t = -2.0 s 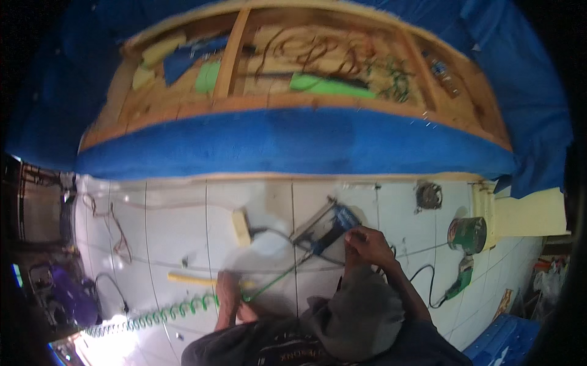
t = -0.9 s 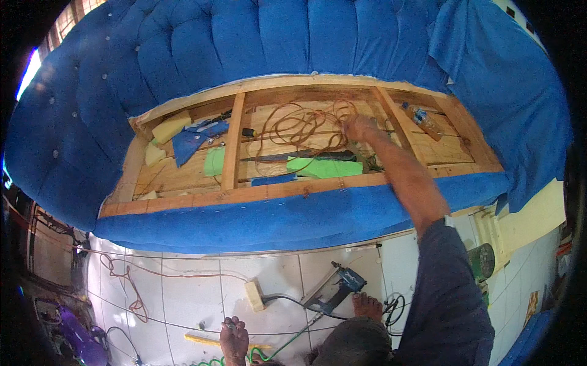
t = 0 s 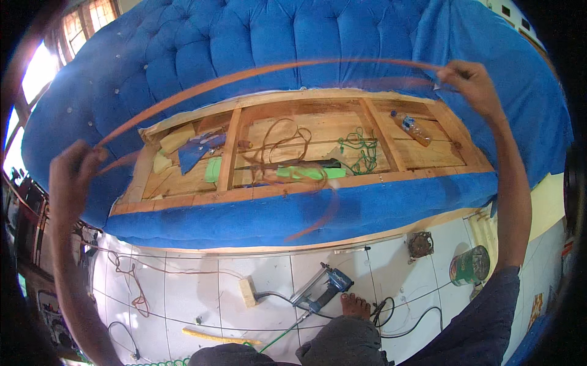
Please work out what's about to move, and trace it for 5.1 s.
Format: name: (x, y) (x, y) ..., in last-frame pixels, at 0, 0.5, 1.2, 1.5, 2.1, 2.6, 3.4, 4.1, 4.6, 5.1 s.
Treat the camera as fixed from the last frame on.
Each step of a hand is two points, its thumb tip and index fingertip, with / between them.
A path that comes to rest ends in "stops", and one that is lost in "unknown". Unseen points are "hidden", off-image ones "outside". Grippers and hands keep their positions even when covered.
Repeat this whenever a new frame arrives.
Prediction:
long tangled orange plastic twine: (283, 146) (306, 146) (292, 141) (289, 142) (413, 95) (416, 160) (267, 211) (362, 150) (365, 150) (367, 149)
orange-handled scissors: hidden hidden hidden hidden hidden hidden hidden (410, 338) (338, 235) (335, 228)
left hand: (95, 152)/(90, 163) (106, 62)/(111, 87) unknown
right hand: (437, 75)/(443, 82) (468, 66)/(469, 73) (307, 138)/(314, 110) (316, 124)/(310, 121) (439, 111)/(439, 104) (479, 201)/(480, 190) (345, 314)/(355, 315) (411, 337)/(413, 339) (347, 219)/(358, 244) (340, 207)/(355, 233)

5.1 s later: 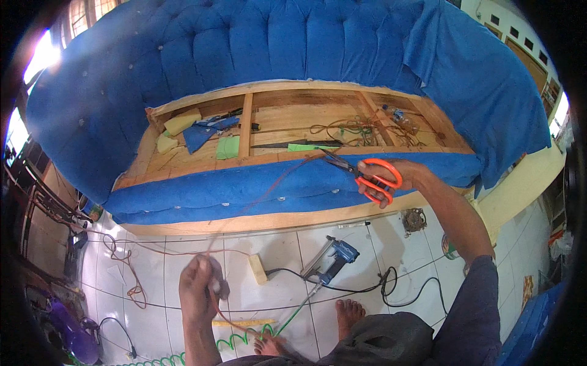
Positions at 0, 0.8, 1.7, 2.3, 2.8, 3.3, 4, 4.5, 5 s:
short strip of orange plastic twine: hidden (224, 206) (282, 270) (309, 280) (288, 287) (282, 276) (236, 271) (223, 281) (262, 279)
orange-handled scissors: (361, 175) (358, 173) (398, 275) (367, 288) stops
left hand: (202, 259)/(214, 268) (178, 251)/(193, 256) (278, 282)/(282, 288) (305, 289)/(306, 290) (271, 267)/(282, 277) (281, 276)/(288, 285) (234, 273)/(241, 277) (181, 291)/(181, 295) (155, 295)/(159, 297)
right hand: (360, 163)/(367, 193) (353, 169)/(363, 191) (398, 285)/(405, 277) (301, 276)/(300, 278) (306, 325)/(305, 322) (290, 271)/(286, 268) (335, 237)/(334, 233) (497, 203)/(497, 204) (455, 244)/(460, 240)

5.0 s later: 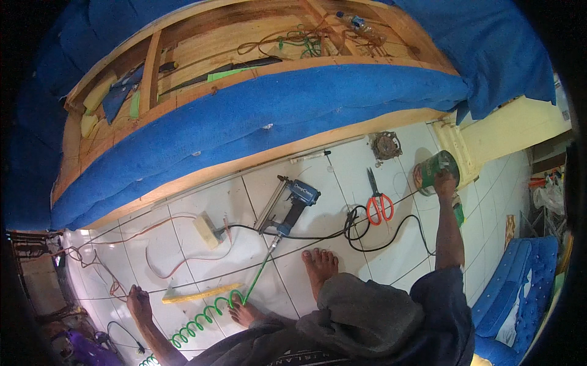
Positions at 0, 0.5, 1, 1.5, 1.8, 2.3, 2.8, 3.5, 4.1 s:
green tin can of hardware: (436, 174) (361, 201) (362, 195) stops
small crystal upholstery button: hidden hidden hidden hidden hidden hidden hidden (234, 229) (221, 229)
left hand: (130, 286)/(134, 286) (170, 247)/(179, 249) (189, 268)/(199, 273) (201, 262)/(209, 269) (206, 261)/(214, 268) (207, 265)/(213, 272) (207, 265)/(214, 272) (224, 226)/(239, 222) (212, 231)/(219, 227)
right hand: (436, 175)/(441, 170) (367, 224)/(371, 218) (374, 159)/(383, 164) (391, 171)/(390, 175) (391, 189)/(390, 187) (372, 164)/(378, 170) (394, 169)/(395, 172) (295, 207)/(294, 198) (242, 246)/(248, 243)

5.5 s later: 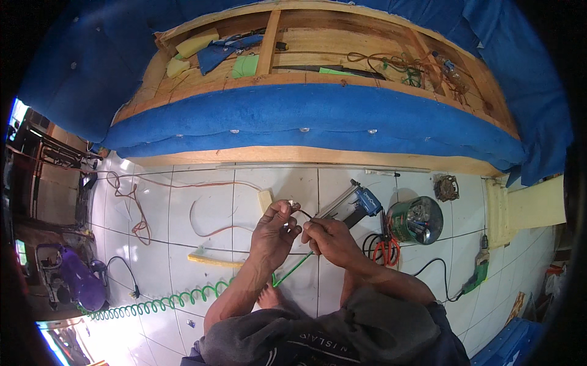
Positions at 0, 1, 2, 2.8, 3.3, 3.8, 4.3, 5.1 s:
small crystal upholstery button: (293, 205) (293, 201) hidden hidden hidden (308, 219) (311, 219) hidden
left hand: (284, 207)/(286, 205) (288, 205)/(289, 203) (277, 202)/(280, 203) (306, 224)/(308, 227) (311, 225)/(312, 220) (304, 216)/(308, 215) (309, 220)/(307, 215) (291, 216)/(296, 217)
right hand: (307, 225)/(306, 240) (311, 216)/(306, 237) (328, 211)/(326, 205) (334, 219)/(333, 213) (324, 229)/(326, 225) (319, 220)/(322, 213) (318, 223)/(319, 216) (328, 241)/(327, 239)

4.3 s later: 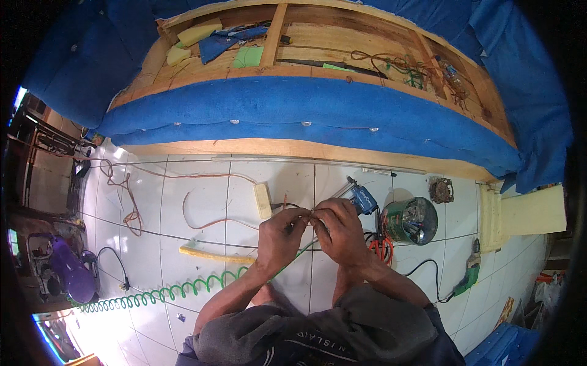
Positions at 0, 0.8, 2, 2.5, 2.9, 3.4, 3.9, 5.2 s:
short strip of orange plastic twine: (211, 224) (211, 224) (211, 224) (215, 222) (217, 222) (242, 225) (288, 220) (283, 224)
small crystal upholstery button: (308, 218) hidden hidden hidden hidden hidden hidden (263, 205)
left hand: (306, 219)/(305, 214) (288, 214)/(293, 215) (273, 211)/(275, 213) (287, 220)/(281, 218) (269, 214)/(265, 216) (295, 212)/(290, 210) (312, 223)/(310, 218) (281, 201)/(278, 192)
right hand: (315, 223)/(317, 215) (324, 241)/(323, 238) (323, 229)/(326, 226) (319, 218)/(320, 206) (311, 224)/(310, 220) (398, 67)/(408, 50) (318, 211)/(315, 204) (315, 210)/(316, 208)

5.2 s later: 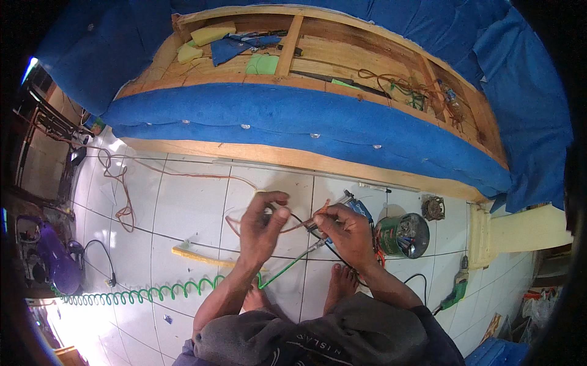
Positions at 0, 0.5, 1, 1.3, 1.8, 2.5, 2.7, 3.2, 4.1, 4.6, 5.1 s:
short strip of orange plastic twine: (289, 230) (250, 205) (246, 212) (243, 209) (243, 211) (331, 233) (338, 223) (360, 188) stops
left hand: (287, 208)/(283, 200) (307, 218)/(303, 220) (304, 219)/(300, 218) (284, 210)/(285, 212) (283, 209)/(285, 212) (143, 197)/(149, 200) (217, 186)/(225, 188) (263, 207)/(270, 194) (255, 204)/(262, 194) stops
right hand: (318, 219)/(318, 217) (315, 219)/(312, 213) (313, 217)/(310, 213) (321, 209)/(318, 202) (320, 206)/(315, 206) (419, 173)/(428, 162) (307, 208)/(310, 178) (301, 205)/(305, 204) (284, 218)/(289, 215) (282, 216)/(288, 212) (284, 213)/(290, 211)

